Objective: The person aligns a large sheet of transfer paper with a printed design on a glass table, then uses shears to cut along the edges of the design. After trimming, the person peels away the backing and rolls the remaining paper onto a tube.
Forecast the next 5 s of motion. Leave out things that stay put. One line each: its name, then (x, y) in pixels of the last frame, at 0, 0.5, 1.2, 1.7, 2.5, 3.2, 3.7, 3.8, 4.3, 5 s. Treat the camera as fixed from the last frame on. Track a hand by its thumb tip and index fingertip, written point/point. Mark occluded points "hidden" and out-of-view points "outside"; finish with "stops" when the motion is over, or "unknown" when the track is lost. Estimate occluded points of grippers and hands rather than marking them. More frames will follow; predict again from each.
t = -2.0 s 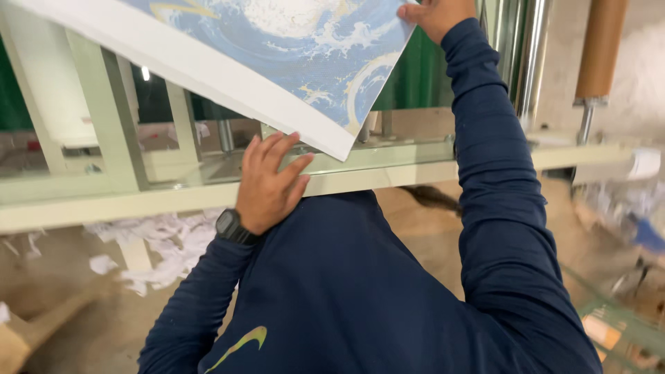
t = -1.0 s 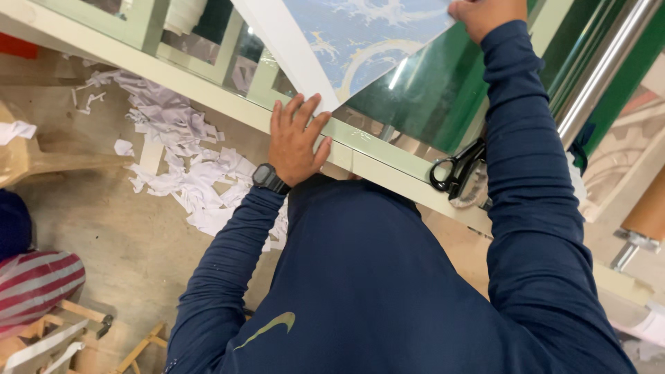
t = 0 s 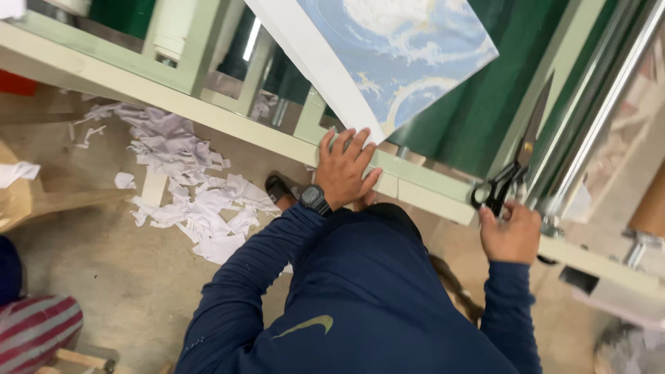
white jersey with blue wave print and number 4: (379, 52) (379, 52) (370, 96) (371, 101) (380, 93) (374, 93) (379, 97) (378, 97) (379, 96) (372, 84)
black-handled shears: (519, 158) (481, 190) (439, 226) (440, 222) (396, 202) (386, 197) (371, 188) (369, 187) (369, 186) (349, 175)
left hand: (377, 170)/(371, 143) (372, 166)/(369, 140) (363, 156)/(363, 149) (364, 157)/(364, 148) (364, 159)/(362, 144) (361, 156)/(358, 146) stops
right hand: (483, 209)/(505, 208) (488, 231)/(487, 228) (436, 260)/(436, 262) (439, 258)/(440, 259) (434, 248)/(435, 249) (433, 243)/(435, 245) (422, 229)/(428, 232) (421, 227)/(428, 231) (421, 226)/(433, 231) (413, 204)/(428, 215)

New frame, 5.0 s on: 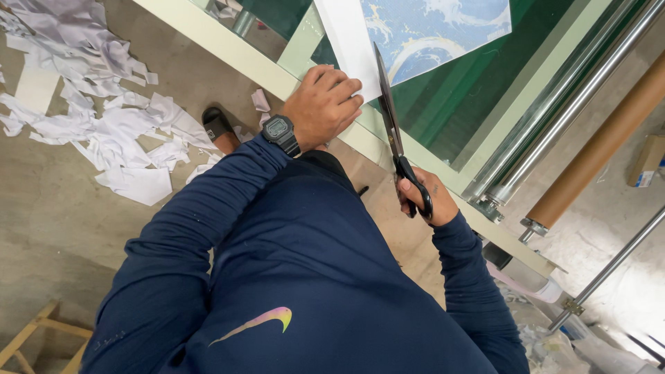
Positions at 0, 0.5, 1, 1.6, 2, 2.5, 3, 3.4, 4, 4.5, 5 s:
white jersey with blue wave print and number 4: (410, 33) (405, 18) (399, 5) outside outside outside outside outside outside outside outside
black-handled shears: (396, 137) (391, 131) (386, 108) (383, 87) (382, 80) (375, 53) (370, 49) (366, 25) (363, 21) outside outside
left hand: (357, 112)/(360, 98) (355, 109)/(357, 94) (354, 105)/(354, 94) (352, 104)/(352, 94) (351, 102)/(350, 91) (350, 96)/(347, 87) (344, 65)/(342, 42) (320, 16)/outside (319, 13)/outside stops
right hand: (402, 178)/(403, 191) (395, 170)/(403, 185) (395, 149)/(400, 165) (397, 124)/(398, 144) (392, 119)/(402, 136) (393, 90)/(397, 113) (388, 80)/(392, 104) (386, 60)/(390, 89) (376, 58)/(389, 83) (375, 20)/(379, 57) (370, 10)/(378, 46)

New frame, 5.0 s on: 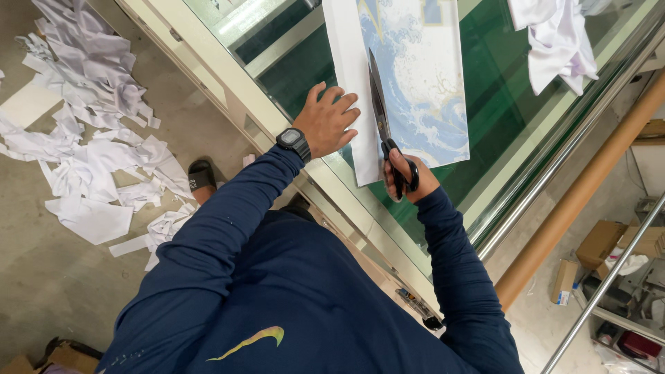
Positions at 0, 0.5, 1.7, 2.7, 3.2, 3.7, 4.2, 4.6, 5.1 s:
white jersey with blue wave print and number 4: (403, 64) (402, 57) (401, 41) (401, 32) (400, 28) (398, 20) (397, 20) (396, 13) (398, 10)
black-handled shears: (382, 125) (380, 111) (378, 80) (374, 57) (371, 42) (369, 32) (368, 26) (368, 16) (368, 10)
left hand: (354, 133)/(356, 111) (354, 131)/(356, 109) (353, 129)/(355, 108) (350, 126)/(352, 105) (348, 125)/(350, 105) (346, 124)/(348, 104) stops
right hand: (393, 149)/(389, 171) (388, 135)/(387, 157) (389, 96)/(382, 126) (382, 76)/(381, 105) (383, 54)/(377, 87) (379, 45)/(376, 79) (377, 38)/(377, 72) (378, 27)/(374, 66) (374, 20)/(375, 56)

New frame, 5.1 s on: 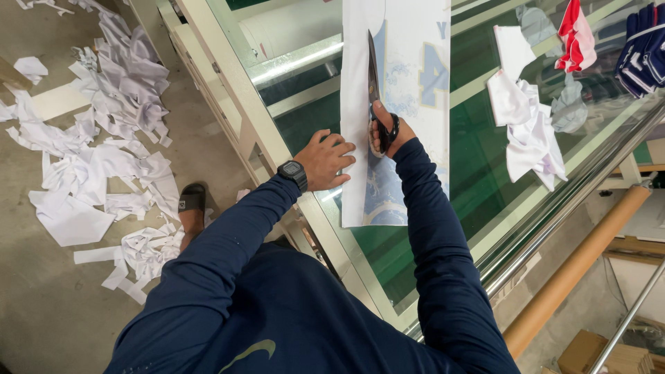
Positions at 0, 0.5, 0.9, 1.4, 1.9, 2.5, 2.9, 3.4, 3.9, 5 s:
white jersey with blue wave print and number 4: (398, 96) (397, 92) (399, 91) (454, 241) (460, 242) (439, 220) (445, 202) (452, 186) (476, 189) (452, 201)
black-handled shears: (374, 93) (373, 86) (382, 106) (427, 298) (453, 327) (445, 323) (444, 310) (455, 308) (448, 319) (460, 337)
left hand: (346, 178)/(351, 162) (343, 179)/(347, 160) (349, 156)/(347, 154) (344, 116)/(340, 115) (378, 151)/(391, 144) (384, 149)/(402, 138) (393, 131)/(401, 118) (445, 111)/(436, 99) unknown
right hand: (378, 101)/(377, 127) (379, 90)/(375, 121) (393, 119)/(378, 144) (417, 341)/(392, 336) (401, 333)/(417, 338) (406, 335)/(429, 341) (406, 328)/(429, 335) (413, 322)/(433, 334) (403, 329)/(424, 344) (410, 335)/(429, 355)

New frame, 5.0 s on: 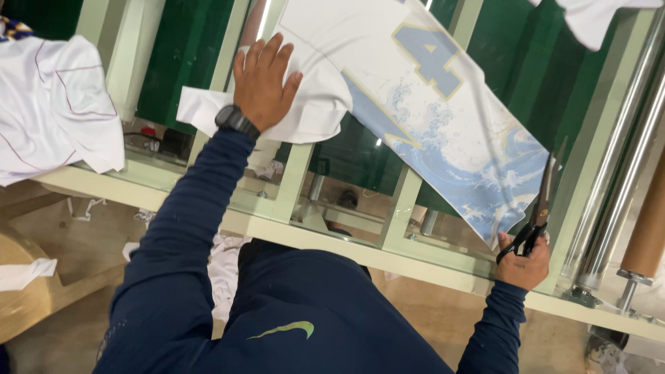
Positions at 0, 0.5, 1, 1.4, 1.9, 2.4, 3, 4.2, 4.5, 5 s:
white jersey with blue wave print and number 4: (405, 93) (387, 91) (406, 64) (400, 80) (388, 74) (389, 74) (386, 55) (369, 57) (367, 56) (365, 52)
black-handled shears: (541, 211) (523, 160) (548, 163) (580, 222) (559, 237) stops
left hand: (296, 75)/(289, 46) (354, 1)/outside outside (278, 113)/(277, 86) (248, 108)/(245, 103) (308, 107)/(307, 103) (257, 34)/(243, 23) (251, 38)/(233, 20) stops
right hand: (496, 233)/(533, 239) (493, 199)/(527, 198) (510, 204)/(545, 205) (539, 234)/(560, 250) (525, 244)/(548, 268) (528, 257)/(553, 278) (459, 43)/(459, 44) outside/(416, 3) stops

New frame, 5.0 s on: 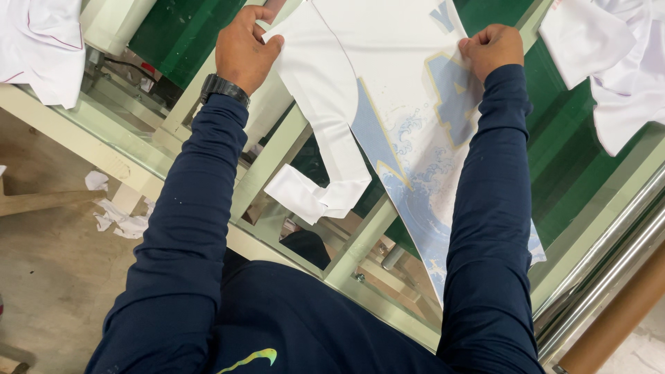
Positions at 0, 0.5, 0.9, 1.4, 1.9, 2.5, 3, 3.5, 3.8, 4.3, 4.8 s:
white jersey with blue wave print and number 4: (400, 104) (401, 105) (406, 105) (420, 103) (408, 109) (452, 252) stops
left hand: (280, 40)/(267, 16) (276, 40)/(265, 20) (344, 18)/outside (354, 23)/outside (274, 40)/(266, 4) (307, 73)/(311, 36) (302, 59)/outside unknown
right hand: (461, 42)/(474, 52) (463, 42)/(476, 52) (462, 46)/(475, 54) (482, 62)/(492, 71) (469, 50)/(480, 57) (429, 216)/(468, 205) (393, 256)/(423, 249) (383, 302)/(399, 301) outside/(427, 372) outside outside/(515, 364)

